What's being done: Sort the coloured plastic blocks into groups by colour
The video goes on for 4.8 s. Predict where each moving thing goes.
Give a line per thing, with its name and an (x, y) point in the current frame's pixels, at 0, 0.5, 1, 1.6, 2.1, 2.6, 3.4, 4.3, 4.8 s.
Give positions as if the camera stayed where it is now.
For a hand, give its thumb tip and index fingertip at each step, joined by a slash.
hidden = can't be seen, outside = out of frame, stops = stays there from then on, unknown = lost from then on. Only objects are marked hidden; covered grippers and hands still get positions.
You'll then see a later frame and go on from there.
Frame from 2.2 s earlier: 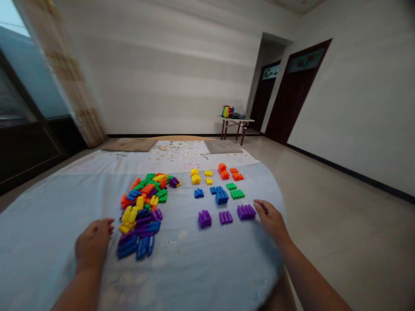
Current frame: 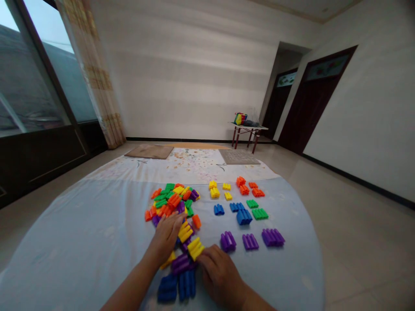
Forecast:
yellow plastic block: (196, 249) (194, 249) (198, 251) (187, 241) (183, 238) (181, 240) (212, 182) (214, 191) (213, 192)
yellow plastic block: (185, 232) (194, 235) stops
left hand: (179, 221)/(186, 215) (148, 220)/(155, 218) (145, 222)/(155, 220) (145, 222)/(156, 222) (146, 222)/(156, 222) (146, 221)/(155, 222) (150, 222)/(157, 225) stops
right hand: (206, 266)/(196, 263) (207, 265)/(193, 251) (205, 259)/(191, 246) (186, 247)/(185, 240) (179, 254)/(177, 232) (183, 251)/(177, 231) (216, 183)/(213, 177) (216, 198)/(218, 190) (216, 196)/(217, 189)

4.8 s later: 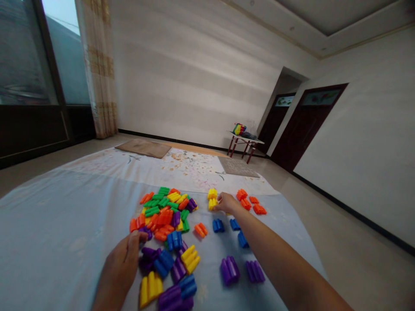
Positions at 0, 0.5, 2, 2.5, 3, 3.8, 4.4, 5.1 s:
orange plastic block: (201, 230) (200, 226) (199, 235) (244, 195) (244, 197) (247, 201) stops
yellow plastic block: (191, 258) (191, 258) (191, 258) (191, 258) (191, 258) (190, 257) (200, 248) (211, 218)
right hand: (215, 209)/(217, 201) (199, 231)/(197, 220) (201, 241)/(193, 228) (252, 200)/(243, 192) (252, 202)/(243, 195) (185, 268)/(190, 250) (205, 260)/(198, 238) (214, 227)/(208, 211)

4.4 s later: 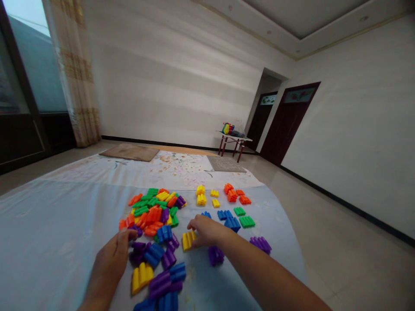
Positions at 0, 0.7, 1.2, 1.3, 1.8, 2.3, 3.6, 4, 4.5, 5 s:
yellow plastic block: (189, 239) (198, 211) (213, 193) stops
blue plastic block: (165, 234) (165, 234) (165, 234) (165, 234) (165, 234) (165, 234) (163, 235) (188, 236) (188, 236) (199, 217)
right hand: (193, 249)/(187, 231) (200, 219)/(195, 205) (214, 197)/(214, 189) (214, 199)/(213, 190) (213, 200)/(209, 190) (212, 199)/(207, 189) (165, 246)/(158, 231) (184, 237)/(190, 226) (183, 242)/(190, 232) (200, 225)/(193, 214)

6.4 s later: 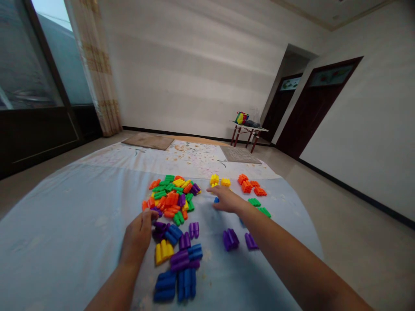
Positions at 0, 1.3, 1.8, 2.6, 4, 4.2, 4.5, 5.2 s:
blue plastic block: (173, 234) (204, 215) (220, 198) stops
purple plastic block: (160, 229) (160, 229) (160, 229) (160, 229) (191, 218) (190, 217) (192, 215) (193, 214)
right hand: (213, 207)/(206, 193) (209, 220)/(201, 210) (224, 203)/(217, 195) (194, 239)/(182, 234) (194, 224)/(190, 216) (196, 218)/(187, 211) (198, 215)/(189, 208) (193, 222)/(189, 211)

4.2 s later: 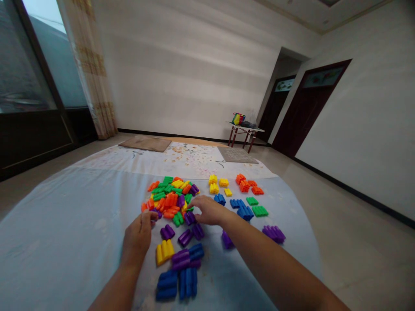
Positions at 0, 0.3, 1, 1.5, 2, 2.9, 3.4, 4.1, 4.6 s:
purple plastic block: (190, 217) (192, 215) (192, 214) (232, 220) (233, 230) stops
yellow plastic block: (165, 251) (165, 251) (165, 251) (165, 251) (165, 251) (165, 251) (165, 251) (165, 249) (175, 220)
blue plastic block: (167, 286) (167, 286) (167, 286) (167, 286) (167, 286) (167, 286) (167, 286) (168, 285) (182, 238)
right hand: (196, 218)/(187, 211) (198, 215)/(189, 208) (193, 222)/(188, 211) (233, 232)/(227, 214) (236, 247)/(227, 221) (232, 241)/(220, 214) (223, 276)/(218, 270) outside/(166, 276) (177, 249)/(178, 229)

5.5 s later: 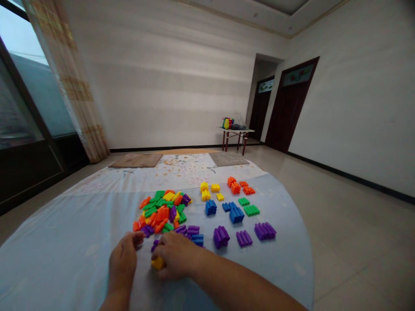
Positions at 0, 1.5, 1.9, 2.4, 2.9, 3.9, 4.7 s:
yellow plastic block: (158, 262) (160, 227) (171, 211) (209, 187) (206, 191) stops
purple plastic block: (156, 246) (152, 239) (155, 234) (156, 239) (156, 239) (156, 239) hidden
heap of mixed coloured blocks: (162, 212) (162, 212) (162, 212) (162, 212) (162, 212) (160, 217) (152, 233)
left hand: (131, 235)/(141, 236) (144, 230)/(155, 233) (152, 229)/(155, 233) (138, 230)/(144, 229) (137, 232)/(143, 232) (134, 232)/(142, 231) (129, 234)/(139, 229)
right hand: (153, 280)/(153, 260) (158, 226)/(157, 234) (170, 205)/(167, 217) (210, 193)/(208, 184) (209, 196)/(206, 188) (160, 204)/(168, 194) (157, 265)/(154, 237)

